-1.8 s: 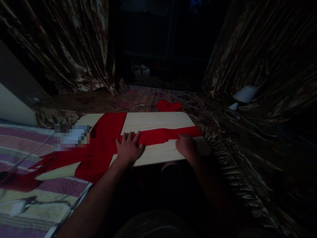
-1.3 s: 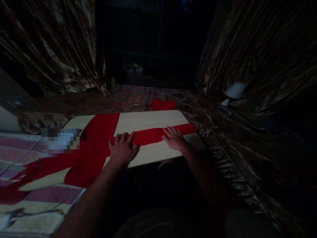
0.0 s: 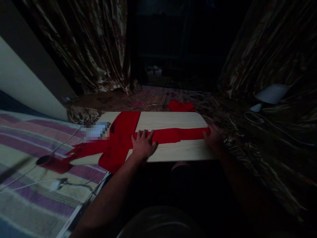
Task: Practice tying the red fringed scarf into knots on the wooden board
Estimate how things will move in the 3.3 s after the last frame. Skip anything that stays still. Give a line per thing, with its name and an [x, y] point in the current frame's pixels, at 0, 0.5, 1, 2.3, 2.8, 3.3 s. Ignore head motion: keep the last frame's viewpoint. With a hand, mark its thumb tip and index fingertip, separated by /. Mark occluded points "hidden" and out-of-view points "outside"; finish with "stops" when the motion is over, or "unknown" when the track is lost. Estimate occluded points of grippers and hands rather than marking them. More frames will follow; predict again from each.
red fringed scarf: [167, 136] [167, 135] [170, 135] [160, 136] [158, 137] [149, 138]
wide red cloth: [119, 139] [119, 139] [119, 139] [120, 140] [121, 137] [120, 129]
left hand: [155, 141]/[152, 130] [155, 141]/[152, 130] [157, 140]/[152, 131] [118, 137]/[108, 131] [121, 129]/[117, 126] [118, 134]/[118, 132]
right hand: [203, 131]/[207, 125] [187, 140]/[186, 130] [185, 140]/[188, 130] [177, 141]/[175, 130] [162, 148]/[161, 134] [157, 140]/[154, 134]

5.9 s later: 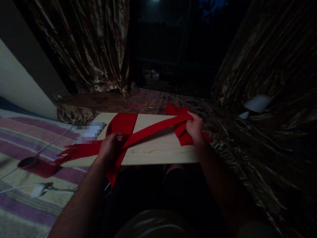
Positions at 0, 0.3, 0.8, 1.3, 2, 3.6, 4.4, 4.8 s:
red fringed scarf: [154, 129] [157, 139] [162, 138] [156, 138] [161, 142] [161, 124] [161, 125] [160, 123]
right hand: [189, 121]/[185, 112] [195, 136]/[190, 127] [195, 138]/[193, 132] [195, 138]/[193, 132] [196, 138]/[193, 131] [180, 126]/[178, 123] [154, 151]/[153, 151] [167, 155]/[166, 155]

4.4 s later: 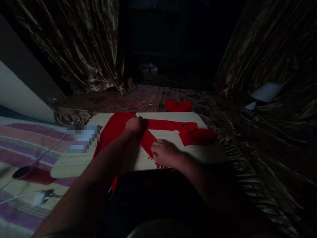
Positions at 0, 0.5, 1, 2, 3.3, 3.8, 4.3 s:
red fringed scarf: [161, 124] [160, 121] [159, 121] [157, 117] [157, 120] stops
left hand: [143, 123]/[142, 121] [139, 119]/[141, 119] [138, 119]/[138, 115] [147, 127]/[144, 119] [145, 127]/[145, 126] [145, 127]/[145, 126] [145, 128]/[143, 124]
right hand: [155, 154]/[154, 154] [169, 157]/[168, 157] [164, 160]/[168, 158] [178, 115]/[174, 113] [168, 126]/[167, 124] [166, 127]/[166, 121] [168, 126]/[170, 124]

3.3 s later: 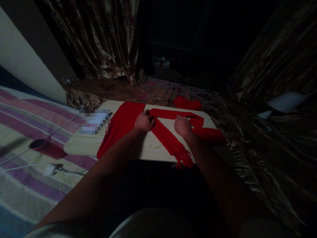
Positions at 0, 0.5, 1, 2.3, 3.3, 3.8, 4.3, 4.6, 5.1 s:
wide red cloth: [120, 125] [120, 125] [120, 125] [117, 119] [115, 119] [116, 118] [116, 122] [115, 129] [115, 129]
left hand: [154, 119]/[154, 118] [154, 120]/[154, 118] [154, 120]/[151, 116] [146, 118]/[145, 115] [146, 119]/[144, 116] [146, 119]/[144, 117] [150, 121]/[150, 117] [156, 127]/[156, 120] [157, 126]/[154, 117]
right hand: [176, 121]/[175, 120] [175, 122]/[175, 116] [176, 122]/[178, 121] [175, 119]/[178, 117] [170, 151]/[160, 138] [155, 139]/[158, 126] [156, 143]/[158, 131] [156, 143]/[159, 131] [158, 136]/[159, 128]

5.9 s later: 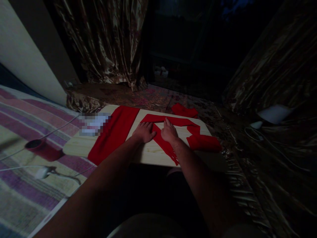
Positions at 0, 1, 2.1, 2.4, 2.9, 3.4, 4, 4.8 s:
right hand: [163, 129]/[164, 121] [163, 128]/[164, 124] [155, 135]/[156, 126] [156, 141]/[157, 131] [166, 149]/[165, 139] [163, 155]/[162, 142] [180, 136]/[178, 136] [192, 127]/[191, 124]

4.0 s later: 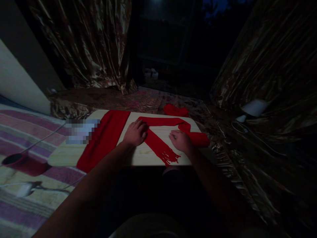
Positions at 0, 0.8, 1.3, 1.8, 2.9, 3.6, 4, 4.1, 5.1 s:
red fringed scarf: [160, 122] [159, 122] [159, 122] [158, 122] [154, 120] [155, 121] stops
right hand: [170, 135]/[169, 135] [182, 126]/[181, 123] [181, 127]/[183, 126] unknown

